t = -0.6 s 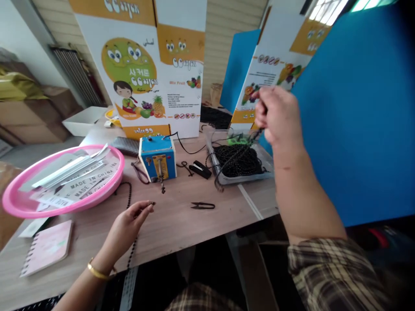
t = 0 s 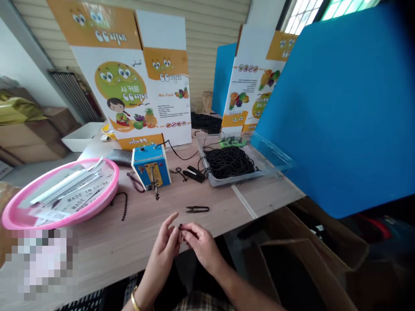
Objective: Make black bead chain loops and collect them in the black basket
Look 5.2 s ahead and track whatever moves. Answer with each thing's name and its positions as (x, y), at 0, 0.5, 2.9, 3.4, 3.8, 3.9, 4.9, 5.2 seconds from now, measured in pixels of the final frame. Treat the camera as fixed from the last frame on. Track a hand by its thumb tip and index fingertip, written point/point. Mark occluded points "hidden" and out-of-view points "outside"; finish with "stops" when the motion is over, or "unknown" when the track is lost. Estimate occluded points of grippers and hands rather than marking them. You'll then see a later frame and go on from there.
long black bead chain: (180, 227) (192, 237) outside outside outside (99, 274) (148, 197) (117, 270)
black bead chain loop: hidden hidden hidden hidden hidden hidden (179, 228) (181, 213)
right hand: (178, 241)/(176, 234) (197, 241)/(197, 237) unknown

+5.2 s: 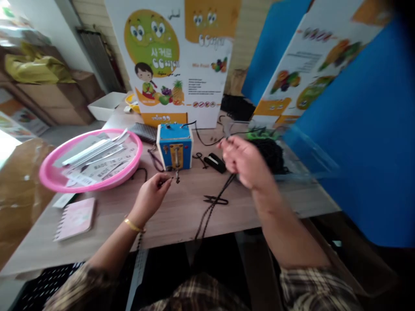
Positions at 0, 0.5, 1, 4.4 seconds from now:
long black bead chain: (140, 242) (178, 235) (219, 227) (95, 260)
black bead chain loop: (213, 206) (246, 165) hidden hidden
left hand: (173, 181)/(171, 182) (186, 204)/(185, 202) (219, 234)/(216, 226) (71, 261)/(80, 256)
right hand: (222, 141)/(221, 149) (248, 153)/(244, 149) (222, 229)/(218, 229) (258, 215)/(258, 217)

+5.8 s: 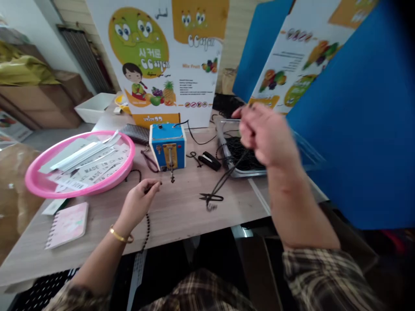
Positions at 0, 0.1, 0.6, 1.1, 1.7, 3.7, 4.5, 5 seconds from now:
long black bead chain: (148, 228) (149, 232) (190, 209) (233, 226) (246, 226) (64, 284) (90, 261) (77, 267)
black bead chain loop: (224, 179) (263, 141) hidden hidden hidden hidden hidden hidden
left hand: (160, 184)/(159, 186) (162, 189)/(160, 191) (187, 207)/(186, 193) (216, 241)/(212, 244) (228, 237)/(222, 240) outside outside outside
right hand: (240, 112)/(236, 121) (310, 46)/(294, 60) (197, 210)/(191, 208) (256, 215)/(252, 218) (274, 216)/(269, 221) unknown

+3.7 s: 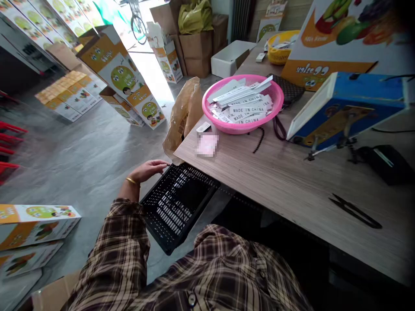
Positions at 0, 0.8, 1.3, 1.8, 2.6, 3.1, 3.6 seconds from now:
long black bead chain: (195, 175) (204, 173) (198, 171) (303, 184) (307, 149) (306, 143) (262, 188)
left hand: (166, 167)/(168, 168) (170, 154)/(172, 154) (172, 155)/(174, 155) (284, 144)/(291, 139) (312, 155)/(312, 155) (307, 146)/(306, 146) (301, 167)/(286, 166)

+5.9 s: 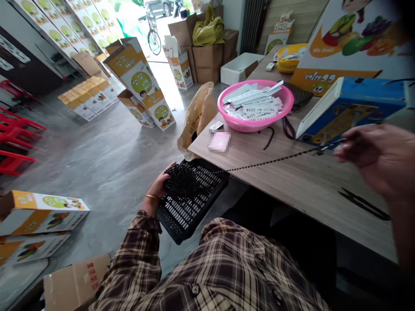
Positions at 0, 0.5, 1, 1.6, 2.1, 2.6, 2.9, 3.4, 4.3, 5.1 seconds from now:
long black bead chain: (182, 180) (169, 168) (162, 163) (170, 163) (195, 184) (179, 179) (184, 181) (181, 180) (190, 186) (198, 188)
left hand: (174, 175)/(177, 163) (149, 157)/(133, 124) (128, 130)/(144, 131) (172, 142)/(145, 102) (176, 183)/(173, 173) (181, 172)/(181, 184) (177, 168)/(179, 178) (168, 164)/(172, 163) (182, 170)/(179, 176) (201, 183)/(192, 187)
right hand: (337, 136)/(334, 142) (255, 159)/(252, 161) (314, 147)/(310, 147) (193, 180)/(197, 177) (191, 170)/(194, 176) (201, 157)/(204, 162) (229, 124)/(226, 133) (257, 116)/(256, 124) (256, 151)/(252, 154) (271, 152)/(268, 152)

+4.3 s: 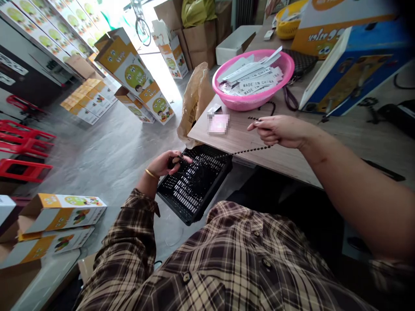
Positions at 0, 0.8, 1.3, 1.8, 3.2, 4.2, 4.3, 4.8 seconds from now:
long black bead chain: (191, 168) (200, 171) (202, 164) (197, 164) (208, 170) (161, 136) (152, 125) (186, 150)
left hand: (182, 154)/(180, 161) (203, 166)/(194, 170) (207, 152)/(199, 167) (203, 150)/(200, 163) (207, 183)/(202, 173) unknown
right hand: (255, 126)/(250, 130) (272, 126)/(268, 127) (205, 163)/(199, 158) (203, 164)/(203, 163) (213, 144)/(214, 151) (239, 136)/(238, 146) (235, 133)/(234, 143) (241, 123)/(237, 121)

